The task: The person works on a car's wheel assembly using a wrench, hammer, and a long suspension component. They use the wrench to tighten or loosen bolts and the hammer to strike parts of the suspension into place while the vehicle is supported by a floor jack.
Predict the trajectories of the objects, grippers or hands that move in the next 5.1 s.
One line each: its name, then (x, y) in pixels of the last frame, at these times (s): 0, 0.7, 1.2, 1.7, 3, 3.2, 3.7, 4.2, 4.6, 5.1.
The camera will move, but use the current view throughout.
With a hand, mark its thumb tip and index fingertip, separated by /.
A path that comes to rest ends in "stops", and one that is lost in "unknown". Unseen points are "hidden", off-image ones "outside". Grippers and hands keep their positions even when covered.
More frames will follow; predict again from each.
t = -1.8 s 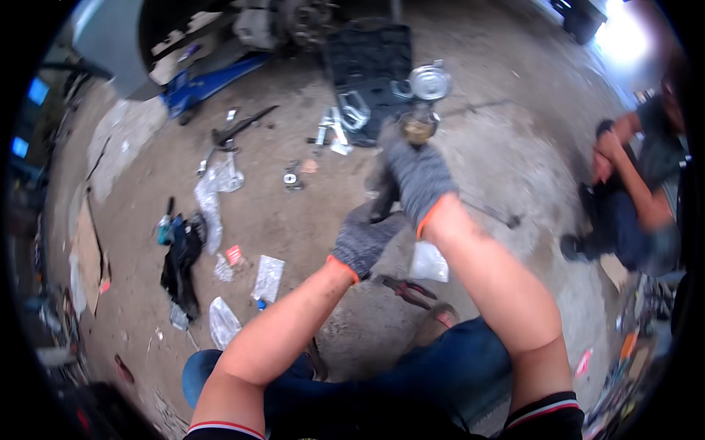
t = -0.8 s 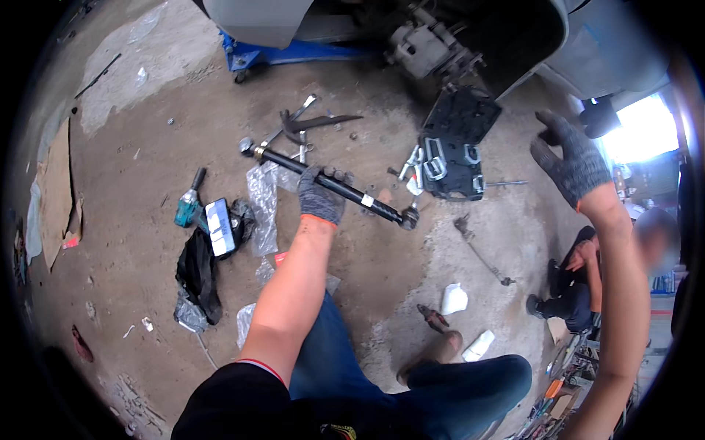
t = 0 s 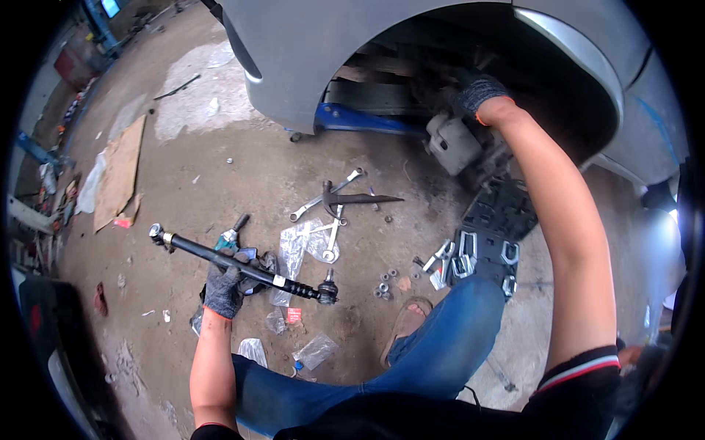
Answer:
black tie rod with ball joints: (238, 266) (304, 198) (324, 160) hidden (379, 51) (380, 62) (388, 63) (382, 63) stops
left hand: (239, 270)/(233, 253) (294, 189)/(295, 194) (314, 153)/(319, 156) (360, 83)/(365, 80) (406, 48)/(401, 42) (408, 53)/(402, 48) (423, 63)/(416, 57) (418, 63)/(411, 56) (421, 69)/(412, 62) (423, 71)/(414, 64)
right hand: (445, 93)/(451, 72) (439, 108)/(438, 100) (438, 98)/(437, 91) (439, 104)/(435, 91) (440, 101)/(439, 96) (440, 110)/(437, 103) (442, 109)/(441, 102) (440, 107)/(441, 100) (442, 102)/(442, 97) (443, 100)/(443, 98)

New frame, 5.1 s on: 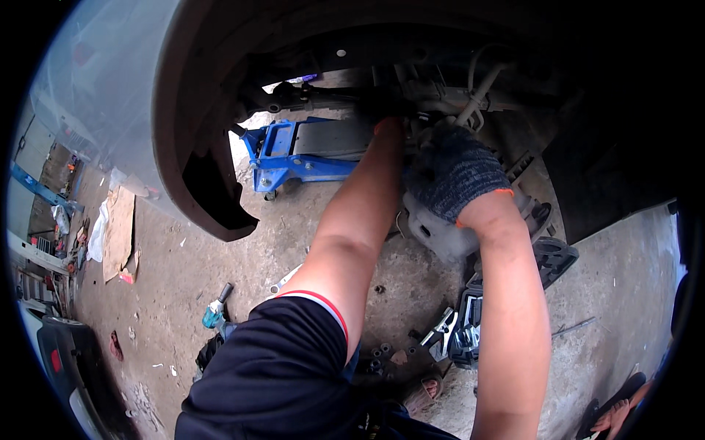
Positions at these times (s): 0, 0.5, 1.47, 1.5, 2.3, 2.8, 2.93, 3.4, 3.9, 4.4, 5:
black tie rod with ball joints: (357, 102) (358, 105) (365, 102) (362, 102) (347, 99) (354, 99) (356, 98) (355, 101) (346, 97) (349, 98) (340, 101)
left hand: (410, 100)/(398, 92) (400, 104)/(388, 96) (392, 100)/(382, 93) (392, 100)/(381, 93) (364, 91)/(360, 90) (373, 84)/(372, 86) (373, 89)/(370, 89) (374, 102)/(368, 96) (257, 84)/(276, 71) (265, 80)/(280, 72) (301, 155)/(308, 159)
right hand: (423, 167)/(427, 157) (425, 167)/(428, 160) (426, 166)/(431, 160) (426, 167)/(430, 160) (419, 176)/(419, 163) (426, 174)/(428, 161) (424, 174)/(427, 159) (423, 173)/(426, 159) (423, 176)/(427, 161) (423, 171)/(427, 159) (411, 169)/(417, 146)

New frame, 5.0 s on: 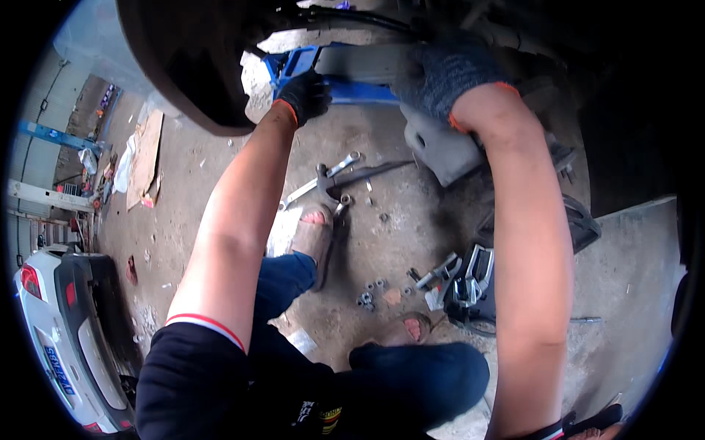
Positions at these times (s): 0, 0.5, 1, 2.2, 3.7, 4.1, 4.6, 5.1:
left hand: (315, 72)/(323, 77) (380, 205)/(377, 197) (351, 94)/(349, 91) (289, 41)/(272, 41) (295, 50)/(285, 48) (280, 39)/(271, 49) (279, 31)/(275, 39) (269, 30)/(274, 35)
right hand: (410, 74)/(422, 56) (409, 81)/(440, 71) (420, 88)/(451, 79) (388, 66)/(421, 51) (391, 61)/(417, 47) (380, 56)/(410, 43) (387, 55)/(418, 41) (377, 58)/(407, 39)

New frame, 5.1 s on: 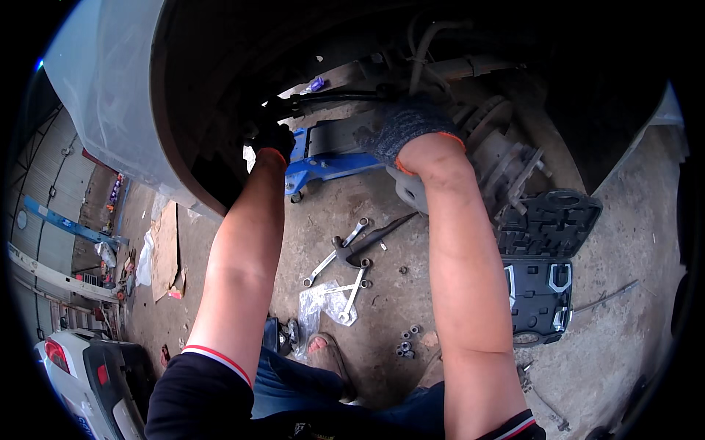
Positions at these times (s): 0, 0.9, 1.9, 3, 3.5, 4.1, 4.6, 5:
left hand: (271, 121)/(277, 125) (291, 121)/(283, 114) (298, 118)/(284, 108) (290, 110)/(293, 113) (286, 110)/(290, 113) (283, 107)/(288, 111) (286, 103)/(290, 109) (288, 99)/(293, 105)
right hand: (365, 134)/(384, 109) (376, 128)/(396, 104) (375, 132)/(396, 107) (379, 124)/(400, 108) (378, 128)/(397, 107) (372, 130)/(394, 106) (372, 130)/(394, 102) (378, 127)/(399, 96)

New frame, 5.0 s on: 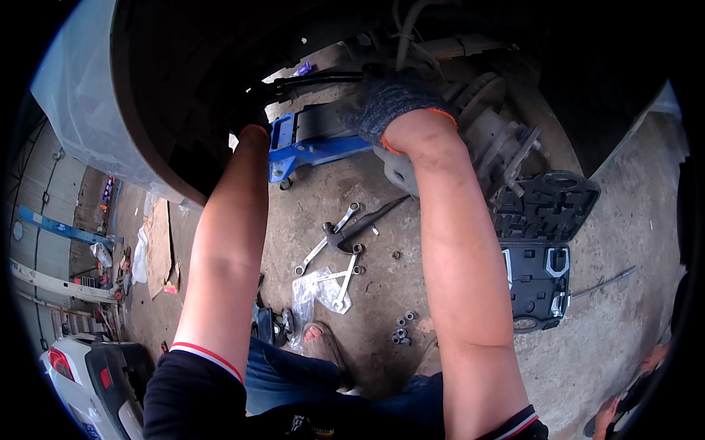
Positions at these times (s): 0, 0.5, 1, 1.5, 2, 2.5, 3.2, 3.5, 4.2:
long silver ring wrench: (327, 238) (327, 238) (327, 238) (327, 238) (327, 238) (327, 238) (327, 238) (328, 244) (325, 155)
dark claw hammer: (361, 222) (361, 222) (361, 222) (361, 222) (361, 222) (361, 222) (354, 246) (348, 249) (332, 259)
left hand: (256, 90)/(262, 96) (251, 98)/(260, 105) (251, 96)/(260, 101) (262, 94)/(271, 96) (254, 90)/(260, 88) (305, 154)/(302, 146) (250, 214)/(261, 214) (267, 214)/(254, 197) (258, 194)/(240, 172)
right hand: (347, 111)/(369, 78) (343, 111)/(364, 88) (346, 114)/(363, 93) (347, 118)/(366, 88) (352, 116)/(365, 82) (306, 125)/(316, 98) (335, 235)/(339, 226) (323, 246)/(324, 243) (314, 130)/(320, 124)

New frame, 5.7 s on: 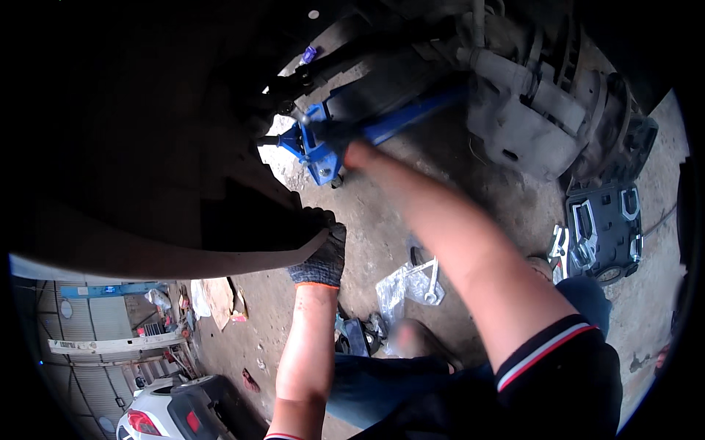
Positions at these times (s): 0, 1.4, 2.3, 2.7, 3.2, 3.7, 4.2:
long silver ring wrench: (325, 137) (365, 154) (354, 101) (353, 116) (304, 158) (348, 113) (352, 113)
left hand: (289, 219)/(301, 199) (332, 228)/(317, 210) (332, 224)/(319, 207) (333, 227)/(324, 212) (332, 226)/(322, 208) (331, 225)/(317, 204) (326, 220)/(316, 200)
right hand: (305, 126)/(301, 136) (359, 174)/(362, 147) (339, 110)/(331, 105) (329, 120)/(328, 119) (296, 138)/(291, 148) (325, 120)/(295, 112) (330, 120)/(301, 112)

